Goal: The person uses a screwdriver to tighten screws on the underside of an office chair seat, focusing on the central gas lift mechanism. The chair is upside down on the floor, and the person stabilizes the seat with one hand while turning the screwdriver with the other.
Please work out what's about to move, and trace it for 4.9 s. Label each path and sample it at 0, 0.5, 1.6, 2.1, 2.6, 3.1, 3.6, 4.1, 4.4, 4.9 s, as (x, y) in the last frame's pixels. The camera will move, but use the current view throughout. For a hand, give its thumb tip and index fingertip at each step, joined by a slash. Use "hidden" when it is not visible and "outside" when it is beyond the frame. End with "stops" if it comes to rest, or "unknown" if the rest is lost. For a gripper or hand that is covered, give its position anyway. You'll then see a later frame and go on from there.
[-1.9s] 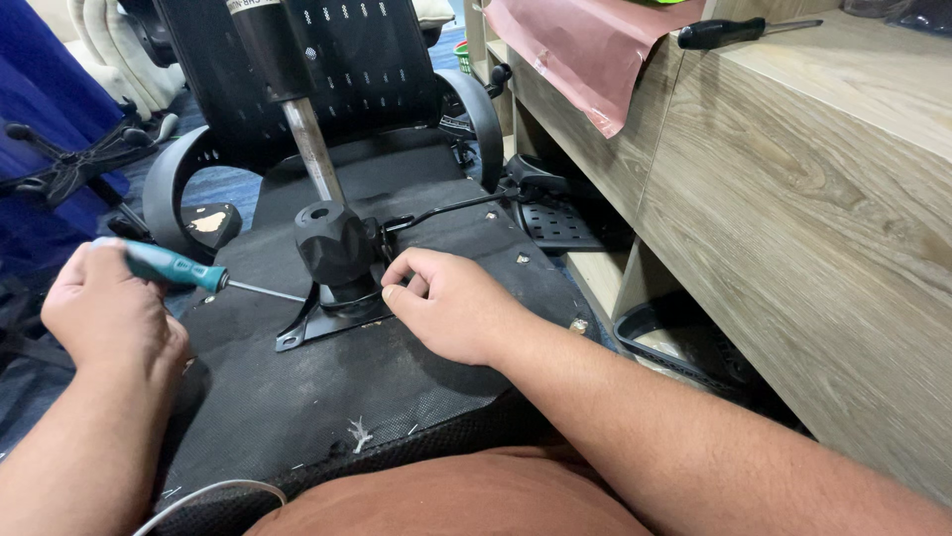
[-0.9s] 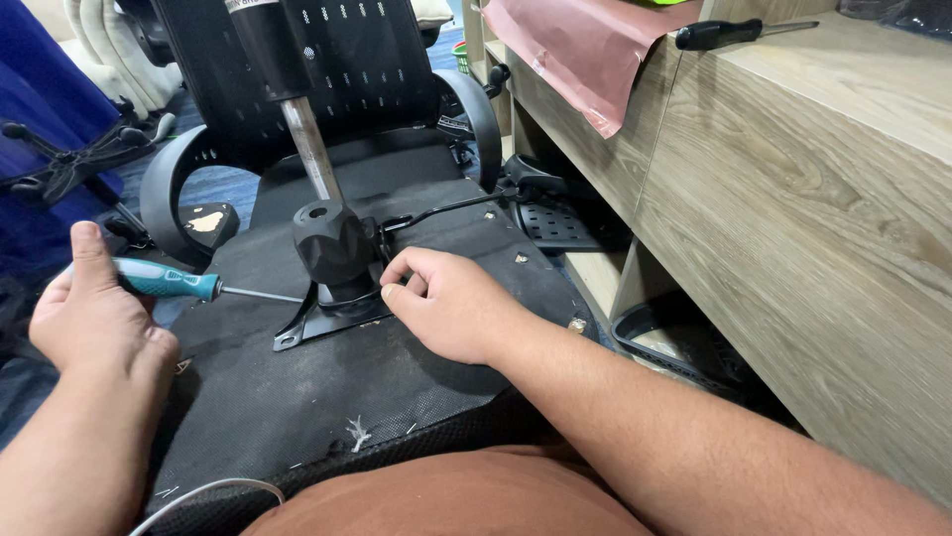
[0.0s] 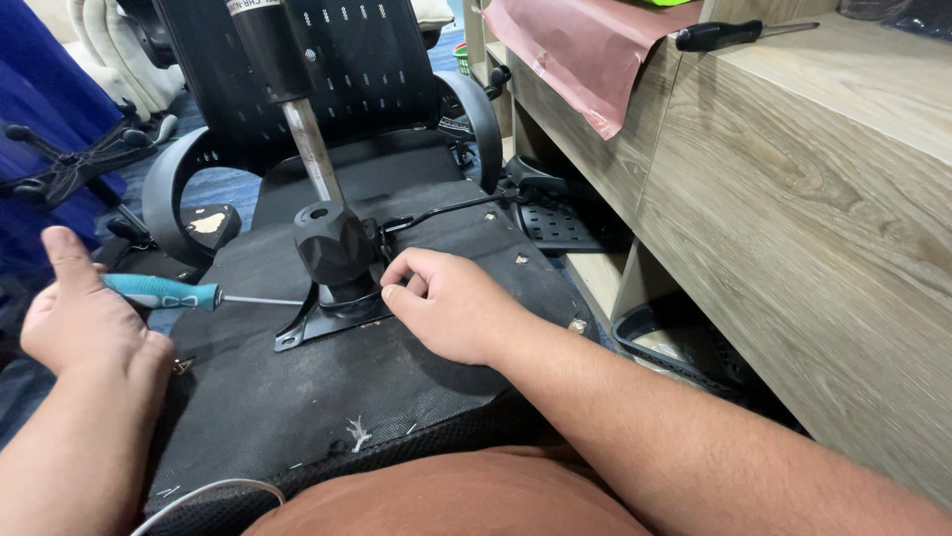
teal-handled screwdriver: (186, 295) (187, 297) (188, 289) (188, 290) (190, 278) (183, 290) (182, 269) (178, 289) stops
left hand: (47, 238)/(94, 264) (32, 253)/(84, 261) (55, 264)/(99, 249) (91, 246)/(110, 251) (84, 241)/(88, 240) (90, 241)/(106, 239) (80, 222)/(76, 230) (89, 227)/(90, 240) (102, 233)/(77, 242) (71, 253)/(92, 239)

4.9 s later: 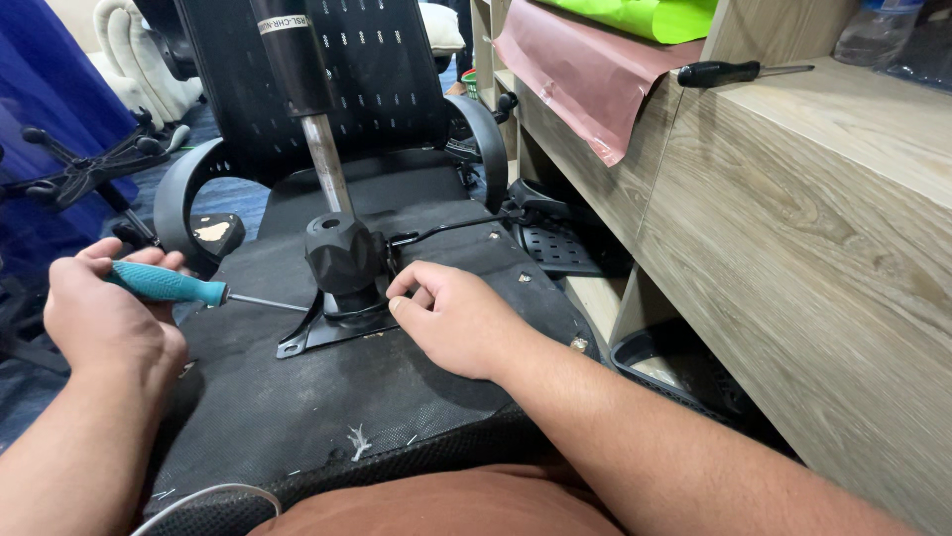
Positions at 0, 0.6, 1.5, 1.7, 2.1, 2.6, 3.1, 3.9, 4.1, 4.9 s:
left hand: (92, 256)/(112, 244) (122, 236)/(96, 255) (107, 249)/(115, 250) (111, 236)/(135, 261) (113, 281)/(137, 283) (129, 270)/(138, 299) (136, 239)/(141, 270) (139, 241)/(145, 241) (145, 240)/(148, 258) (139, 240)/(144, 244)

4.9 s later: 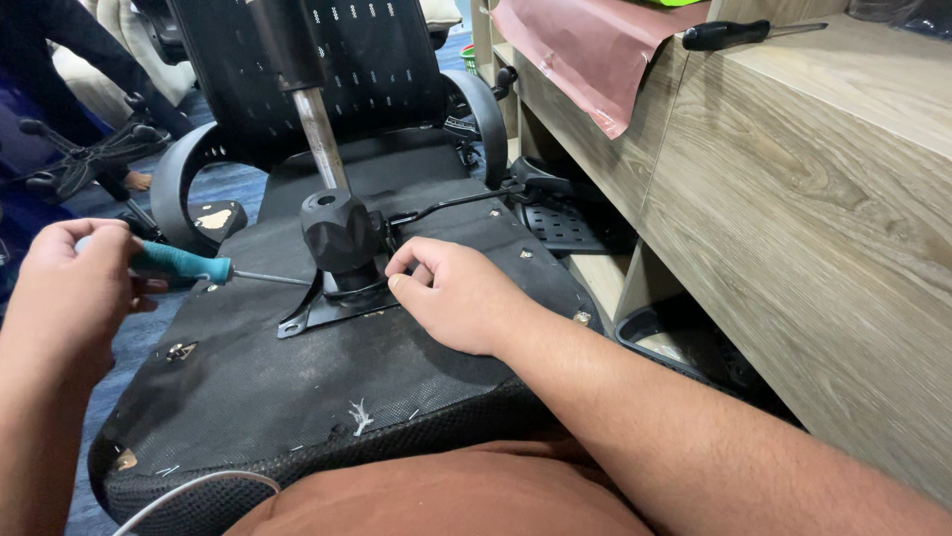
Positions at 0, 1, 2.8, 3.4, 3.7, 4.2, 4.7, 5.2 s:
left hand: (124, 224)/(130, 229) (133, 233)/(131, 234) (126, 231)/(130, 243) (134, 231)/(129, 249) (136, 242)/(131, 236) (128, 235)/(133, 254) (133, 244)/(141, 258) (133, 241)/(127, 250)

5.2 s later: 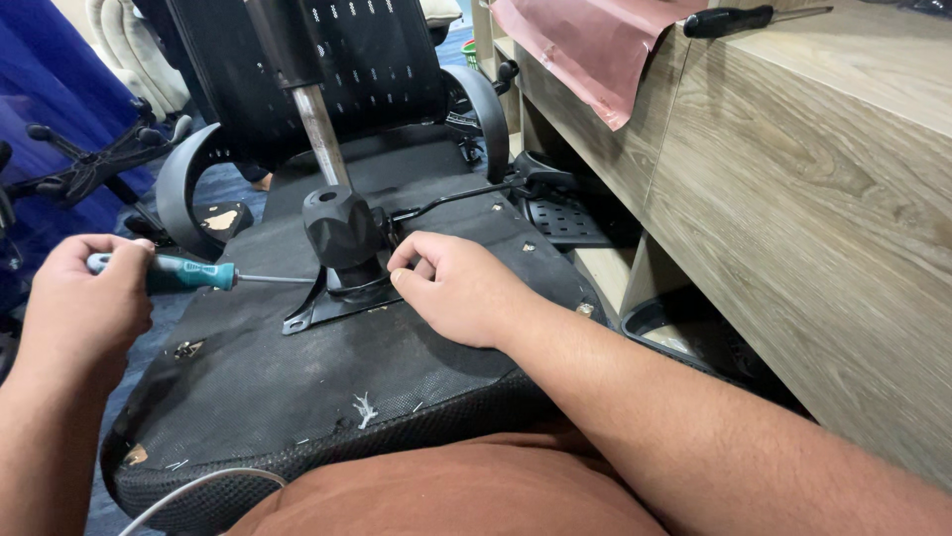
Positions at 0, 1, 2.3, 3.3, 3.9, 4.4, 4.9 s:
left hand: (143, 243)/(137, 253) (153, 245)/(142, 252) (136, 225)/(141, 239) (135, 235)/(145, 245) (146, 229)/(146, 251) (143, 231)/(143, 244) (136, 227)/(146, 245)

